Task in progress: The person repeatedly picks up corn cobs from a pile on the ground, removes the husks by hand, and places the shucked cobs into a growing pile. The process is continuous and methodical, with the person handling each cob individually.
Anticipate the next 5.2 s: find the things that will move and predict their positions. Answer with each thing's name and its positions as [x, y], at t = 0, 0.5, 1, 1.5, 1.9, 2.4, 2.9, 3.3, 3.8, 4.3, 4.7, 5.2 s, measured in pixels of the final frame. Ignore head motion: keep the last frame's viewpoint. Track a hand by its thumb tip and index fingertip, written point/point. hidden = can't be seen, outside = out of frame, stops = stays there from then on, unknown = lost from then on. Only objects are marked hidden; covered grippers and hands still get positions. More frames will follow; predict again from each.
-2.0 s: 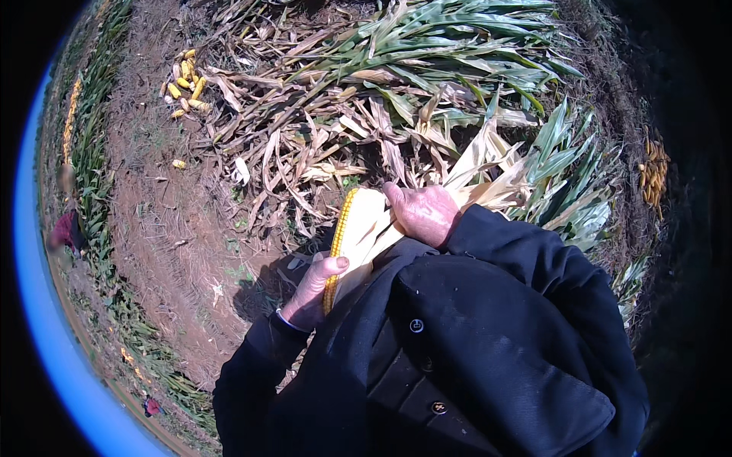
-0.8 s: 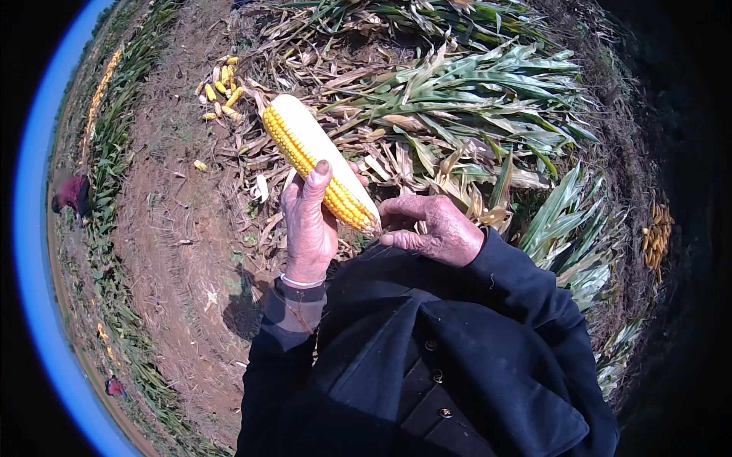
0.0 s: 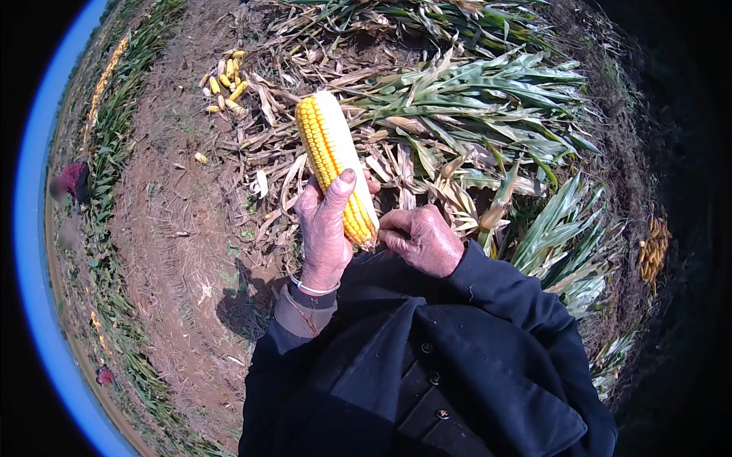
yellow corn cob: [337, 169] [356, 178] [364, 261] [350, 261] [290, 163] hidden hidden hidden hidden hidden hidden hidden
thin pale husk leaf: [345, 154] [403, 159] [541, 153] hidden hidden hidden hidden hidden hidden hidden hidden hidden
leafy green corn stalk: hidden hidden hidden hidden hidden hidden [373, 105] [383, 111] [407, 116] [449, 135] [492, 108] [497, 97]
left hand: [345, 173]/[350, 165] [365, 188]/[370, 173] [365, 285]/[367, 260] [347, 262]/[357, 267] [285, 153]/[300, 162] [322, 157]/[323, 164] [335, 151]/[335, 155] [352, 128]/[345, 118] [377, 158]/[373, 160] [336, 227]/[325, 218] [329, 249]/[316, 246] [368, 96]/[365, 103]
right hand: [384, 236]/[379, 230] [464, 164]/[449, 159] [592, 114]/[588, 115] [493, 261]/[495, 259] [500, 267]/[503, 266] [433, 229]/[434, 231] [404, 249]/[402, 246] [400, 265]/[400, 260] [404, 265]/[403, 262] [443, 157]/[447, 161] [468, 129]/[452, 125] [440, 116]/[431, 109]

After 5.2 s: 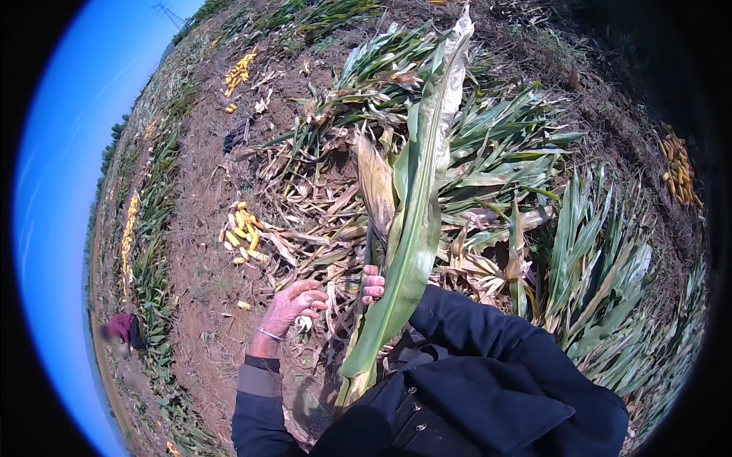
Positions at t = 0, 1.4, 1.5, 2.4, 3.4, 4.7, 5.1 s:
leafy green corn stalk: [395, 251] [410, 275] [412, 276] [392, 291] [345, 328] [346, 310] [341, 303]
ear of corn: [375, 185] [400, 272] [402, 272] [369, 279] [318, 329] [333, 307] [332, 304]
left hand: [312, 293]/[320, 287] [410, 323]/[383, 301] [410, 322]/[385, 301] [388, 326]/[386, 305] [282, 303]/[290, 309] [284, 267]/[295, 264] [284, 269]/[296, 265]
right hand: [380, 265]/[366, 268] [410, 209]/[401, 214] [413, 211]/[404, 214] [390, 226]/[383, 234] [398, 325]/[400, 333] [339, 331]/[337, 300] [338, 331]/[334, 296]

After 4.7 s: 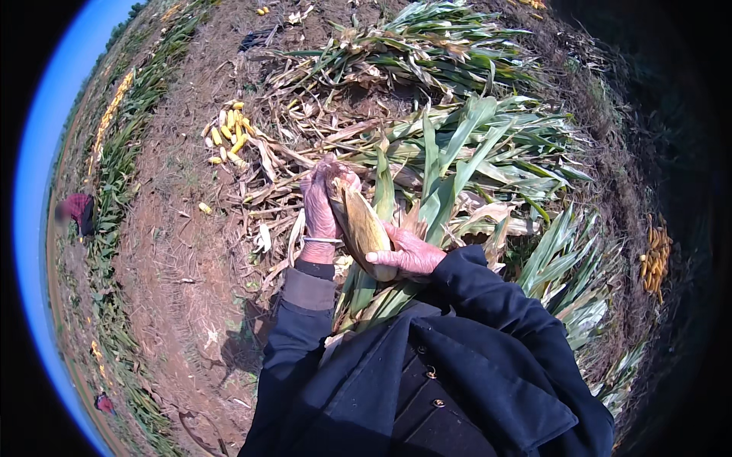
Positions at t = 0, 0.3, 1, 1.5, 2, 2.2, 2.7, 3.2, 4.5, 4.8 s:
ear of corn: [364, 228] [367, 225] [398, 224] [356, 232] [357, 232] [357, 232] [361, 226] [362, 221] [362, 205] [370, 213]
left hand: [324, 162]/[338, 164] [326, 163]/[339, 165] [383, 312]/[360, 319] [365, 210]/[338, 188] [345, 208]/[330, 200] [345, 209]/[334, 205] [358, 224]/[345, 208] [366, 221]/[366, 205] [353, 204]/[346, 189] [385, 258]/[384, 248]
right hand: [367, 259]/[362, 222] [369, 258]/[364, 217] [387, 230]/[382, 206] [349, 255]/[346, 208] [344, 251]/[349, 206] [344, 251]/[349, 206] [365, 264]/[351, 201] [357, 260]/[356, 196] [382, 238]/[380, 237] [387, 295]/[387, 295]

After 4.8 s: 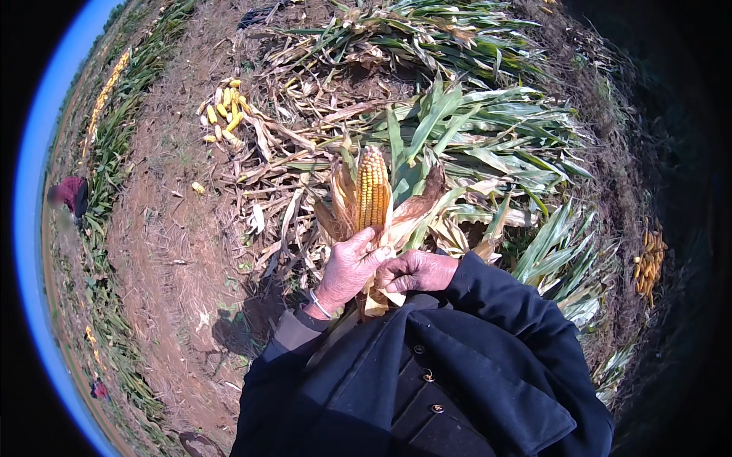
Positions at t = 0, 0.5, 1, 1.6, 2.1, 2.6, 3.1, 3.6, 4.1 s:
leafy green corn stalk: [395, 228] [390, 233] [387, 232] [387, 226] [393, 229] [376, 244] [386, 249] [388, 245] [403, 244]
ear of corn: [371, 200] [341, 205] [350, 204] [356, 197] [374, 193] [410, 210] [423, 215] [420, 208] [401, 248]
left hand: [386, 250]/[385, 239] [412, 293]/[410, 301] [392, 274]/[397, 275] [361, 222]/[362, 208] [391, 257]/[389, 243] [403, 256]/[394, 202] [412, 266]/[412, 216] [412, 267]/[419, 221] [433, 275]/[441, 244]
right hand: [386, 290]/[386, 289] [344, 155]/[356, 135] [331, 170]/[331, 162] [338, 161]/[344, 166] [354, 169]/[357, 163] [414, 185]/[412, 180] [440, 184]/[436, 180] [453, 152]/[447, 155] [389, 231]/[395, 218]

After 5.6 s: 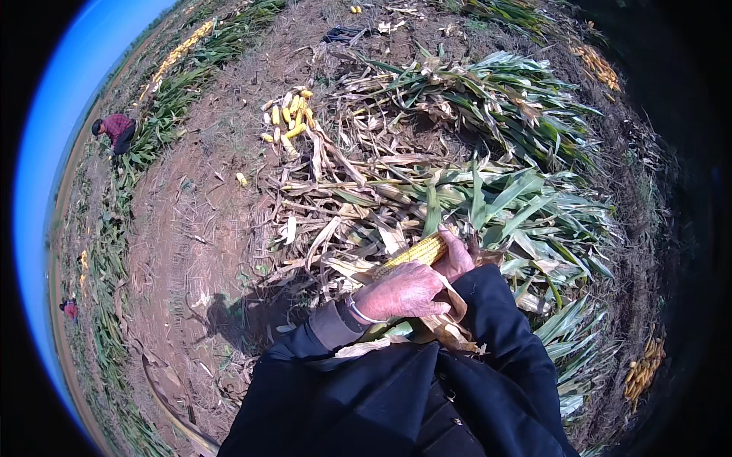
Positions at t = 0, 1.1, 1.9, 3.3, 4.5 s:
leafy green corn stalk: [435, 291] [428, 284] [448, 309] [574, 190] [520, 398]
ear of corn: [414, 257] [247, 131] hidden hidden hidden
left hand: [447, 305]/[441, 291] [235, 162]/[255, 156] [420, 325]/[428, 311] [599, 234]/[607, 159] [418, 337]/[419, 327]
right hand: [440, 224]/[428, 230] [398, 284]/[405, 277] [435, 289]/[439, 275] [577, 231]/[593, 217] [477, 411]/[478, 409]

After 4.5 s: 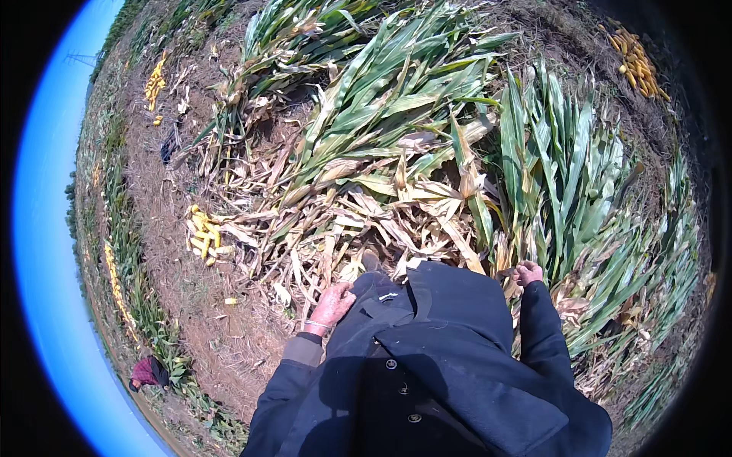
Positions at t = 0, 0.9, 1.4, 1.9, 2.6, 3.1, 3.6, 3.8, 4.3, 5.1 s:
corn stalk with unhusked ear: [341, 170] [341, 170] [341, 170] [345, 177] [378, 213] [347, 195] [293, 197] [234, 209] [238, 259] [277, 262]
left hand: [352, 297]/[350, 287] [322, 276]/[323, 274] [318, 194]/[315, 186] [329, 194]/[321, 186] [351, 233]/[344, 225] [328, 257]/[332, 251] [275, 270]/[287, 273] [238, 272]/[252, 272] [249, 310]/[257, 309] [279, 326]/[291, 330]
right hand: [519, 268]/[519, 266] [443, 301]/[445, 295] [424, 315]/[426, 312] [423, 313]/[424, 311] [420, 264]/[421, 262] [404, 174]/[407, 166] [474, 146]/[465, 141] [435, 155]/[428, 150] [243, 198]/[251, 186] [273, 202]/[281, 198]

